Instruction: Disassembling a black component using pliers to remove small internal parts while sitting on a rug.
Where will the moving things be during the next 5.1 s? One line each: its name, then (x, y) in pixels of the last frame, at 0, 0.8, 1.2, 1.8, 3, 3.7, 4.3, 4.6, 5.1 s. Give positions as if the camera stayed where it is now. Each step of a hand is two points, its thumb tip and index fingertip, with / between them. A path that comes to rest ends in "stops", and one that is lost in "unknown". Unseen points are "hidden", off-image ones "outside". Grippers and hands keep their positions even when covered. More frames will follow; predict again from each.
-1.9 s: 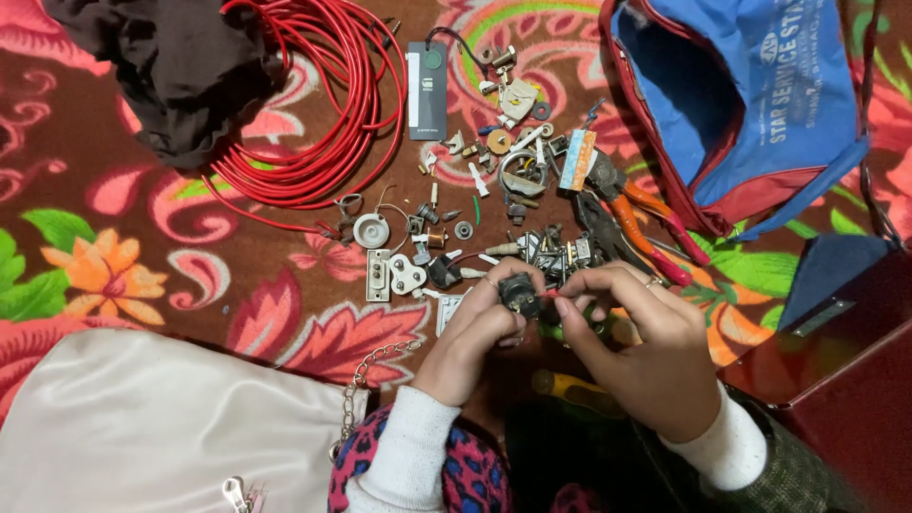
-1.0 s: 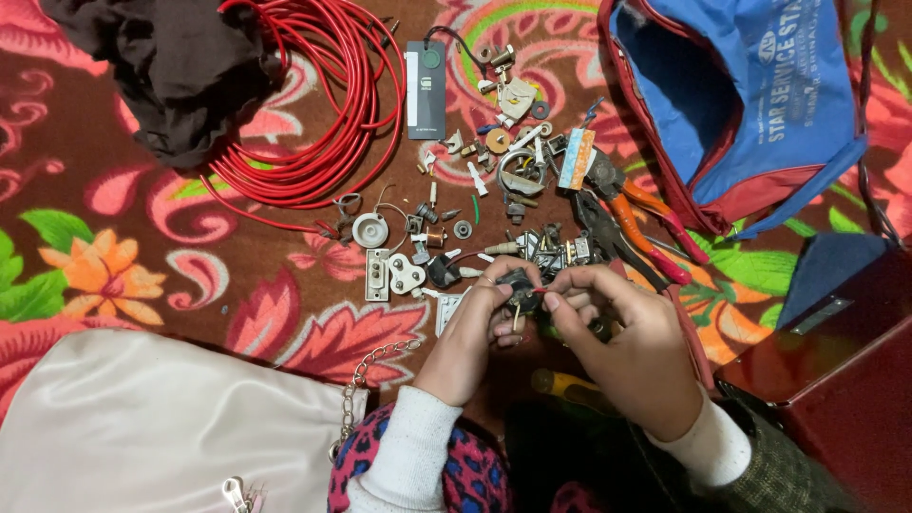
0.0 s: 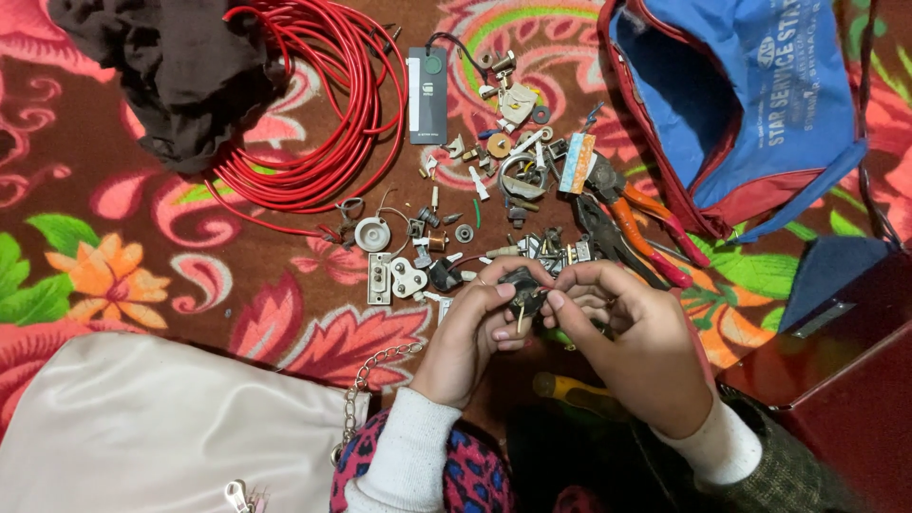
left hand: (513, 291)/(542, 283) (516, 286)/(542, 280) (510, 287)/(538, 289) (507, 285)/(535, 283) (507, 283)/(532, 285) (504, 281)/(536, 279) (515, 284)/(544, 264) (517, 283)/(544, 269) (516, 284)/(537, 277)
right hand: (553, 302)/(552, 292) (550, 302)/(552, 296) (548, 310)/(546, 294) (542, 300)/(547, 292) (546, 298)/(551, 285) (546, 303)/(544, 289) (553, 289)/(547, 268) (555, 287)/(551, 273) (553, 293)/(542, 276)

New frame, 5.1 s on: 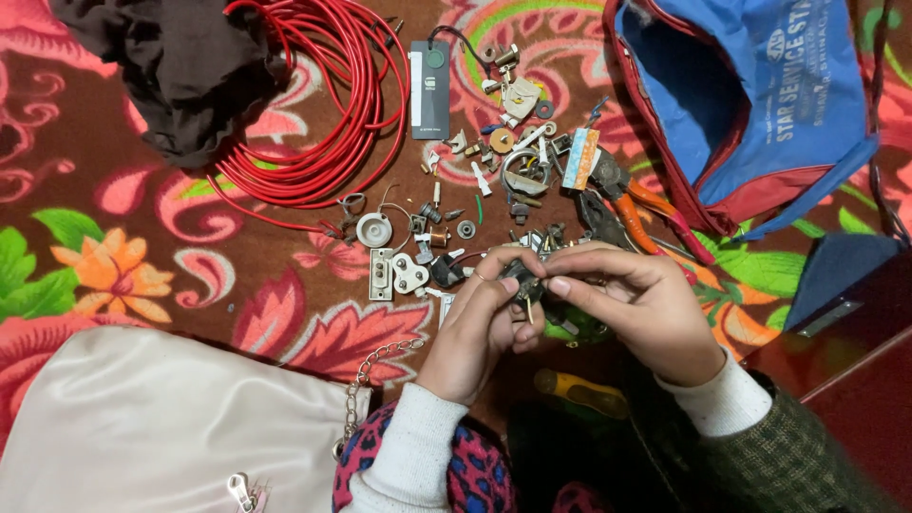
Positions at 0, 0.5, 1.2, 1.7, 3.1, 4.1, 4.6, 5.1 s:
left hand: (517, 281)/(538, 274) (491, 277)/(513, 256) (503, 278)/(524, 259) (515, 277)/(530, 260) (534, 291)/(519, 259) (543, 301)/(528, 261) (538, 298)/(525, 258) (531, 293)/(520, 264)
right hand: (554, 290)/(543, 273) (577, 326)/(568, 304) (562, 302)/(557, 288) (556, 275)/(549, 255) (548, 268)/(542, 254) (551, 272)/(550, 262) (551, 266)/(547, 260) (547, 266)/(534, 274)

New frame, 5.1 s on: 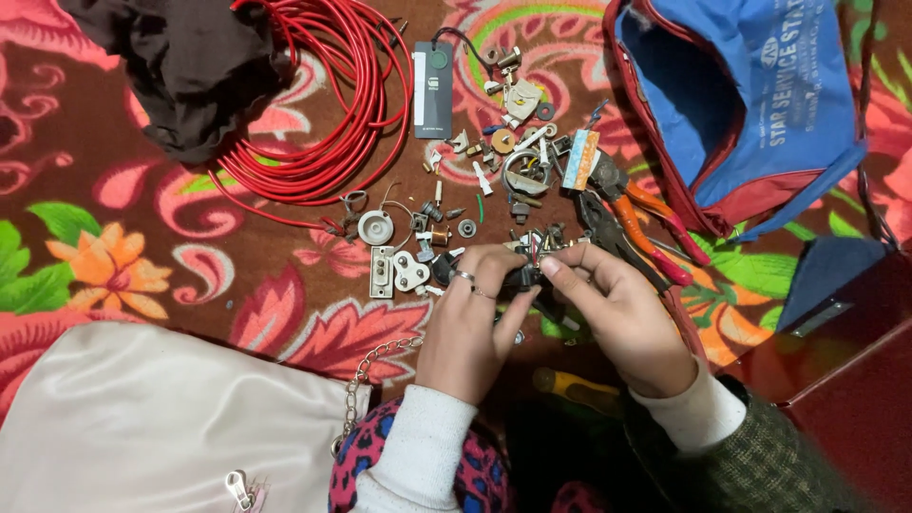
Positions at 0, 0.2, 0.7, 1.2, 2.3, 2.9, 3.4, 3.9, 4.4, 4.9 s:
black round electrical component: (524, 276) (525, 267) (522, 265) (535, 275) (492, 269) (481, 264) (494, 268) (502, 267) (502, 267) (492, 269)
large red-handled pliers: (610, 239) (610, 239) (610, 239) (610, 239) (655, 268) (697, 225) (715, 197) (740, 214) (686, 262) (679, 299)
left hand: (534, 291)/(523, 262) (539, 284)/(515, 246) (544, 288)/(519, 247) (545, 294)/(537, 258) (475, 263)/(498, 260) (467, 257)/(482, 259) (476, 258)/(495, 251) (491, 257)/(505, 247) (485, 255)/(501, 243) (471, 257)/(498, 245)
right hand: (549, 265)/(536, 272) (563, 261)/(553, 248) (551, 262)/(558, 228) (555, 270)/(563, 249) (674, 353)/(663, 355) (679, 336)/(663, 311) (666, 282)/(670, 291) (623, 245)/(665, 219) (625, 273)/(625, 262) (625, 299)/(615, 279)

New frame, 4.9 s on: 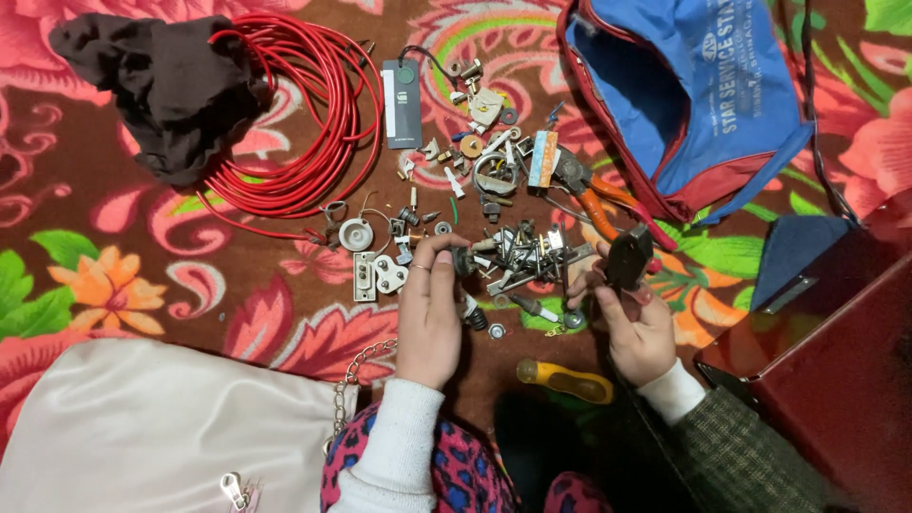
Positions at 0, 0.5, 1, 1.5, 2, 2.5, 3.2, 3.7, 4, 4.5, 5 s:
black round electrical component: (462, 261) (444, 256) (440, 242) (442, 244) (450, 250) (459, 256) (459, 259) (458, 254) (462, 252) (465, 249) (462, 241)
large red-handled pliers: (624, 271) (585, 277) (550, 305) (549, 301) (550, 325) (550, 325) (552, 328) stops
left hand: (441, 250)/(466, 237) (426, 247)/(445, 242) (443, 248)/(441, 229) (441, 248)/(443, 226) (446, 250)/(454, 237) (453, 254)/(467, 243) (456, 256)/(469, 244) (468, 256)/(473, 234) (471, 259)/(472, 229) (465, 258)/(470, 222) (459, 255)/(463, 215)
right hand: (595, 284)/(584, 265) (592, 305)/(564, 306) (589, 357)/(559, 310) (609, 353)/(557, 312) (608, 380)/(552, 337) (603, 375)/(557, 345) (608, 376)/(557, 325) (601, 382)/(556, 329) (596, 385)/(559, 366) (604, 395)/(556, 380) (621, 412)/(545, 371)

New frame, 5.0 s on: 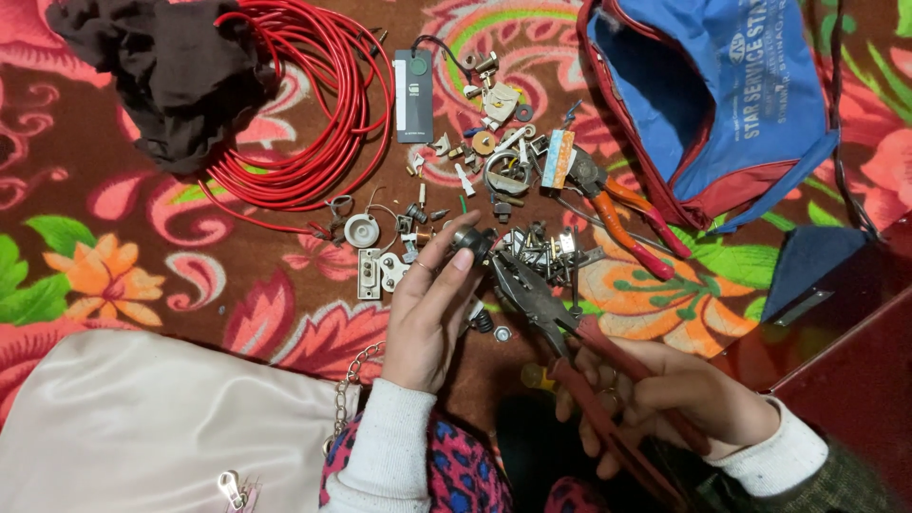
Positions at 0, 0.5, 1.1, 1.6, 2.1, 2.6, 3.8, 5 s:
black round electrical component: (472, 244) (473, 248) (474, 242) (467, 236) (460, 235) (455, 234) (447, 243) (445, 238)
large red-handled pliers: (566, 341) (565, 345) (561, 348) (546, 349) (536, 356) (546, 356) (539, 352) (537, 327)
left hand: (469, 258)/(473, 217) (465, 254)/(476, 218) (465, 259)/(467, 220) (459, 258)/(455, 217) (451, 253)/(450, 220) (442, 258)/(444, 221) (459, 259)/(461, 231) (447, 248)/(453, 232)
right hand: (631, 425)/(553, 379) (607, 409)/(563, 389) (617, 428)/(550, 379) (574, 412)/(573, 397) (564, 419)/(526, 394) (616, 447)/(583, 409) (577, 404)/(546, 367) (578, 368)/(554, 361)

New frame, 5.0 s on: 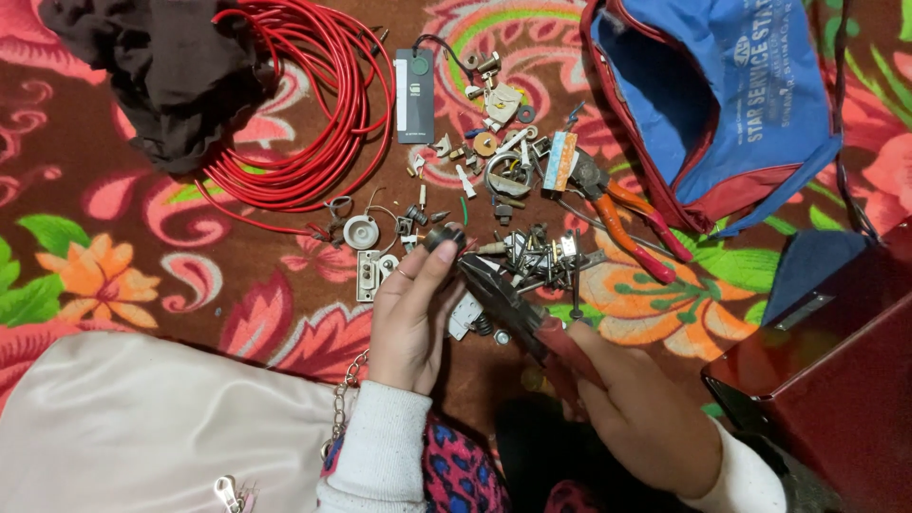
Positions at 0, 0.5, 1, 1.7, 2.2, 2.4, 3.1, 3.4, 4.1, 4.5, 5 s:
black round electrical component: (446, 241) (447, 243) (435, 243) (445, 246) (446, 246) (446, 246) (439, 233) (431, 236) (439, 238) (432, 234) (416, 241)
large red-handled pliers: (539, 331) (536, 359) (529, 363) (539, 328) (532, 346) (532, 353) (528, 339) (518, 325) (529, 356) stops
left hand: (448, 251)/(454, 234) (438, 252)/(464, 235) (424, 256)/(456, 223) (459, 252)/(451, 236) (449, 253)/(458, 235) (447, 255)/(459, 232) (428, 244)/(456, 205) (416, 240)/(442, 223) (427, 249)/(458, 223) (417, 244)/(450, 219) (411, 241)/(408, 228)
right hand: (580, 373)/(556, 366) (575, 425)/(554, 393) (603, 454)/(544, 416) (584, 372)/(565, 346) (565, 391)/(528, 338) (572, 399)/(536, 342) (557, 408)/(526, 384) (546, 392)/(523, 329) (569, 350)/(524, 421) (563, 348)/(510, 383) (568, 417)/(544, 341)

